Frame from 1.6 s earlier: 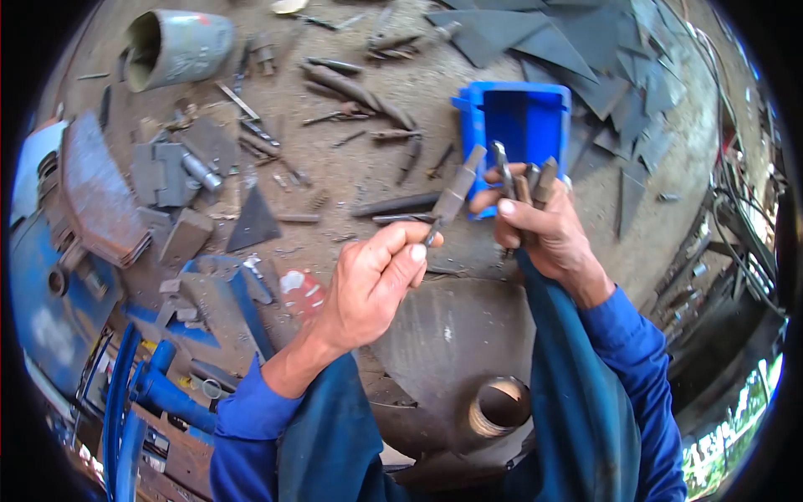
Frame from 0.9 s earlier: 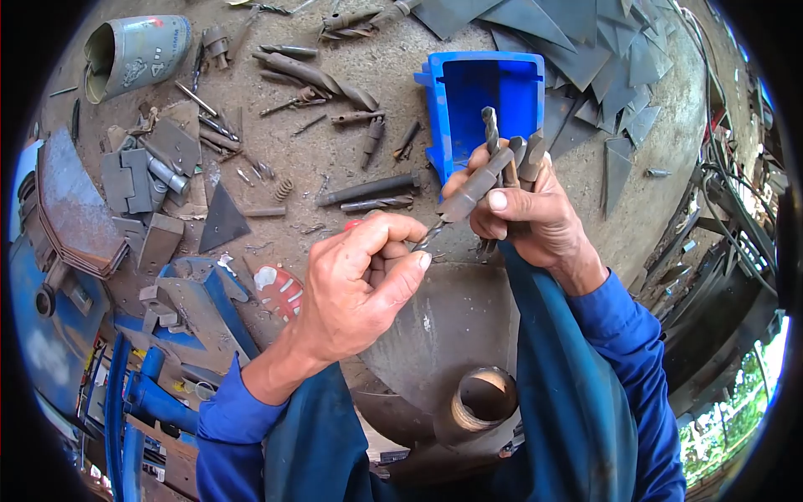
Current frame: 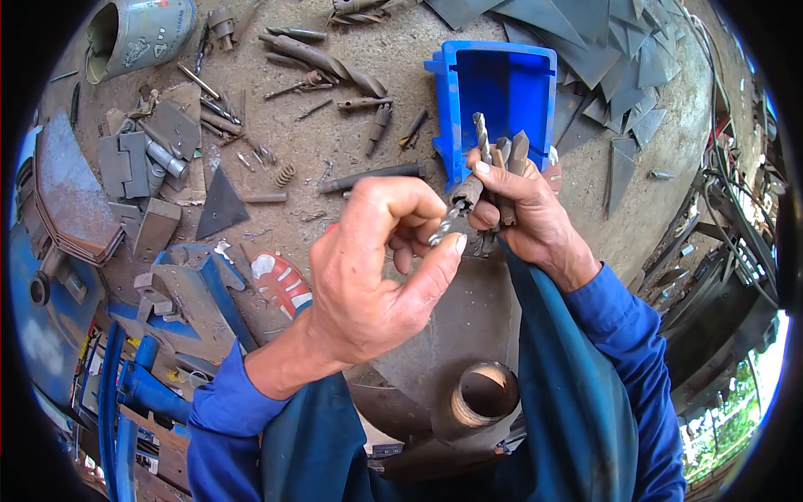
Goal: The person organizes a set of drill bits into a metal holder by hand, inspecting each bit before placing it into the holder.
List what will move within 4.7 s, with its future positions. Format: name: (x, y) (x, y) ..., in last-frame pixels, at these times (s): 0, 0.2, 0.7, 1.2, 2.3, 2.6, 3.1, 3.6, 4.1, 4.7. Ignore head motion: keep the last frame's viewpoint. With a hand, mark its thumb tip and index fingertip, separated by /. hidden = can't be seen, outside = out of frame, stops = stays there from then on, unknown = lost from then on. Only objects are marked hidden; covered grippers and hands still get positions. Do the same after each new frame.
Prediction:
small hole cutter with pilot drill: (464, 197) (465, 194) (456, 203) (448, 197) stops
left hand: (453, 241)/(428, 209) (447, 230)/(422, 198) (443, 221)/(427, 188) (442, 211)/(449, 217) (415, 189)/(449, 242) (414, 190)/(447, 242) (414, 198)/(444, 226) (432, 215)/(444, 219) (440, 235)/(426, 211) (424, 228)/(419, 201)
right hand: (478, 163)/(472, 164) (482, 161)/(475, 161) (487, 177)/(486, 149) (484, 180)/(482, 153) (474, 175)/(477, 160) (473, 171)/(477, 162) (478, 175)/(479, 159) (481, 182)/(481, 161) stops

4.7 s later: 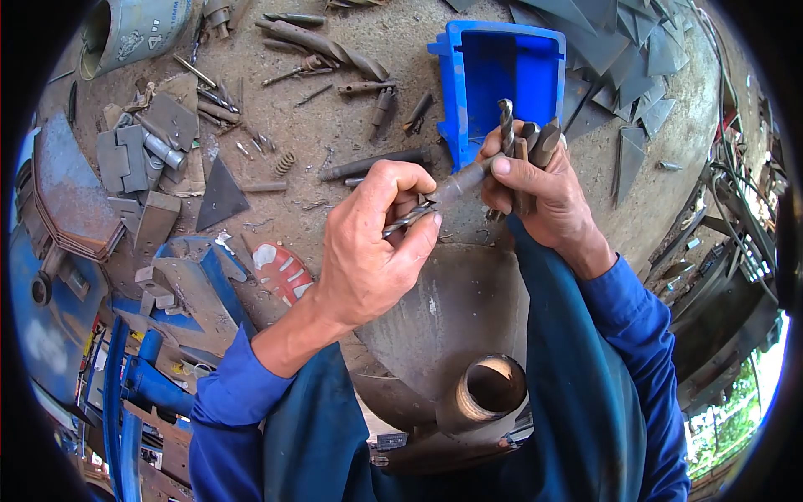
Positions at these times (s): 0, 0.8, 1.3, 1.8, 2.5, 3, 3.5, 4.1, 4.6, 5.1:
small hole cutter with pilot drill: (452, 188) (446, 183) (447, 183) (445, 188) (470, 215) (481, 229) (479, 236) (470, 235) stops
left hand: (429, 215)/(423, 186) (432, 213)/(416, 180) (433, 210)/(422, 178) (440, 214)/(427, 176) (465, 237)/(465, 214) (493, 264)/(474, 233) (503, 268)/(476, 245) (497, 265)/(458, 245) (494, 260)/(471, 236) (462, 252)/(491, 238)
right hand: (493, 164)/(485, 148) (500, 178)/(497, 158) (494, 172)/(493, 161) (488, 168)/(487, 158) (498, 174)/(486, 147) (504, 189)/(476, 157) (497, 192)/(468, 162) (495, 196)/(469, 165) (490, 186)/(471, 161) (494, 184)/(480, 164)

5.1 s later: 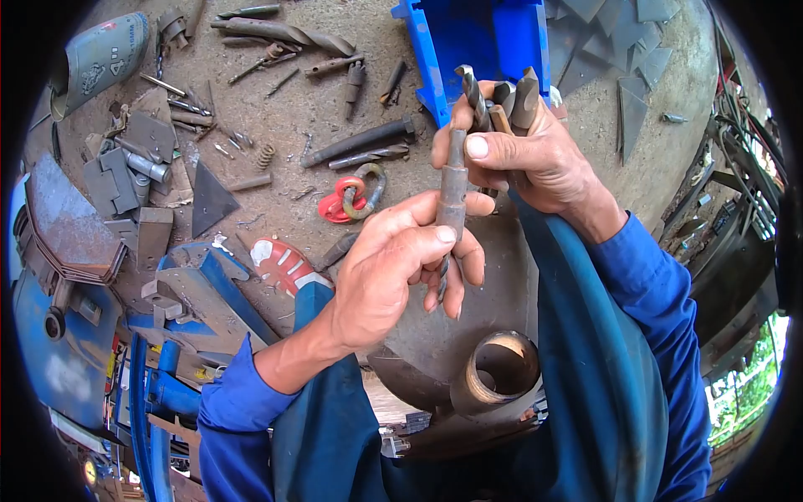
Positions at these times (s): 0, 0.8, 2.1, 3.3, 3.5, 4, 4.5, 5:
small hole cutter with pilot drill: (452, 205) (460, 210) (459, 213) (470, 213) (470, 215) (468, 219) (469, 219) (463, 214)
left hand: (442, 226)/(480, 207) (444, 212)/(477, 209) (454, 227)/(485, 201) (452, 215)/(486, 198) (452, 216)/(486, 200) (452, 215)/(486, 200) (449, 212)/(482, 204) (444, 206)/(476, 196)
right hand: (468, 143)/(453, 124) (466, 152)/(461, 124) (469, 134)/(449, 138) (464, 141)/(478, 153) (461, 139)/(479, 155) (459, 155)/(499, 156) (459, 153)/(471, 146) (458, 139)/(456, 142)

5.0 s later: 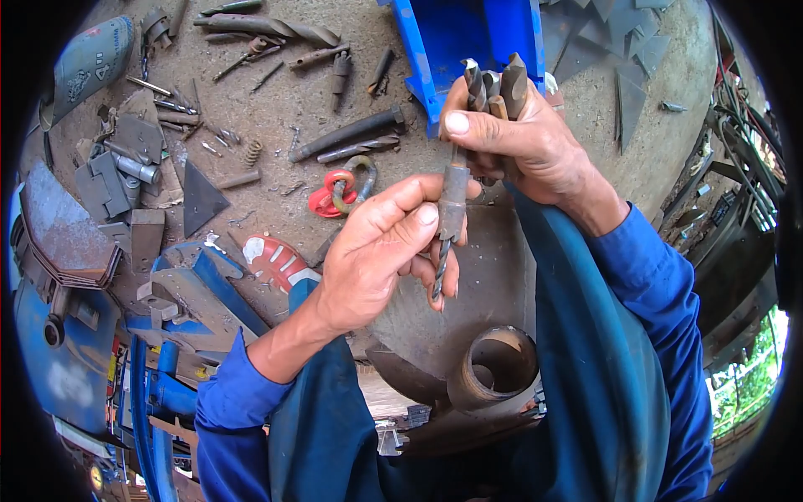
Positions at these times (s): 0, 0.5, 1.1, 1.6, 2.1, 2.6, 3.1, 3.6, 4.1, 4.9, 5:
small hole cutter with pilot drill: (452, 207) (437, 193) (435, 183) (414, 158) (408, 150) (401, 172) (391, 177) (346, 187) (334, 166) (350, 155) (351, 154)
bunch of steel drill bits: (497, 104) (490, 102) (467, 122) (465, 123) (465, 119) (480, 112) (447, 138) (395, 148) (402, 140) (428, 131) (427, 134)
left hand: (431, 198)/(467, 187) (412, 185)/(443, 156) (408, 178)/(436, 148) (389, 167)/(421, 138) (383, 160)/(413, 126) (408, 192)/(423, 146) (377, 192)/(409, 157) (322, 196)/(346, 181) (319, 177)/(340, 153) (340, 160)/(347, 148) (341, 162)/(350, 143)
right hand: (444, 126)/(443, 130) (454, 129)/(434, 128) (439, 146)/(427, 150) (434, 141)/(431, 154) (433, 138)/(444, 156) (447, 147)/(458, 148) (417, 166)/(425, 158) (370, 187)/(380, 175) (373, 182)/(386, 172) (390, 165)/(406, 158) (390, 167)/(406, 161)

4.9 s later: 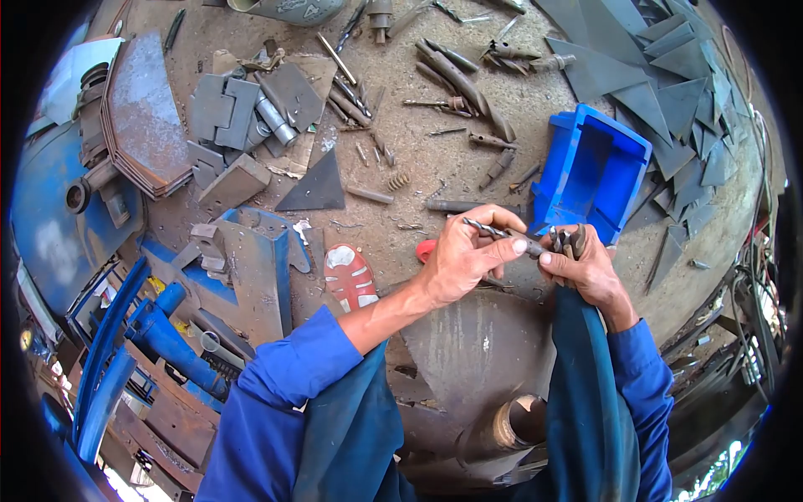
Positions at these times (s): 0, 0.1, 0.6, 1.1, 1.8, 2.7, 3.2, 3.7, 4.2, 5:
small hole cutter with pilot drill: (517, 240) (515, 238) (469, 212) (471, 222) (570, 247) (575, 278) (602, 263) (608, 268) (578, 238) (571, 240)
bunch of steel drill bits: (566, 247) (563, 248) (595, 209) (595, 175) stops
small hole cutter without pilot drill: (499, 166) (499, 166) (499, 166) (499, 166) (499, 166) (507, 187) (550, 258) (552, 262) (537, 225) (548, 244)
left hand: (526, 245)/(520, 235) (521, 244)/(519, 232) (475, 192)/(479, 207) (480, 203)/(482, 217) (518, 282)/(530, 261) (498, 202)/(485, 202) (527, 278)/(519, 263) (529, 274)/(525, 258) (534, 254)/(530, 266) (549, 283)/(528, 278)
right hand: (537, 258)/(541, 256) (534, 259)/(538, 257) (586, 196)/(582, 185) (595, 192)/(606, 167) (562, 230)/(559, 253) (559, 279)/(572, 288) (579, 260)/(552, 237) (584, 274)/(553, 241) (585, 259)/(562, 207) (578, 255)/(558, 209)

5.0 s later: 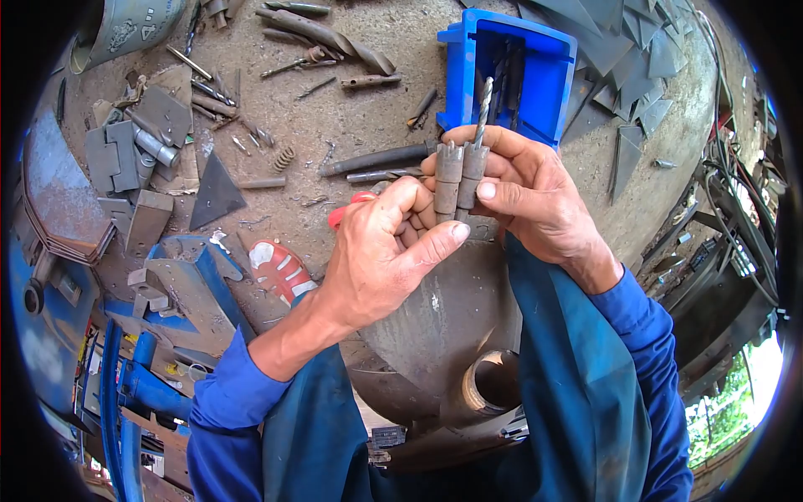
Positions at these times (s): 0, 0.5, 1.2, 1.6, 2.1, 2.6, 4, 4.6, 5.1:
small hole cutter without pilot drill: (448, 179) (444, 183) (444, 184) (438, 176) (430, 180) (438, 178) (445, 173) (446, 179) (451, 188)
left hand: (460, 230)/(432, 230) (461, 232)/(430, 234) (464, 235)/(415, 237) (462, 230)/(403, 228) (463, 229)/(397, 230) (464, 247)/(407, 241) (451, 236)/(417, 199) (450, 238)/(412, 199) (441, 231)/(414, 198)
right hand: (483, 186)/(449, 133) (476, 194)/(452, 140) (467, 212)/(461, 146) (471, 216)/(449, 134) (464, 202)/(445, 138) (467, 197)/(449, 139) (475, 195)/(445, 130) (478, 201)/(447, 134) (478, 210)/(449, 147)

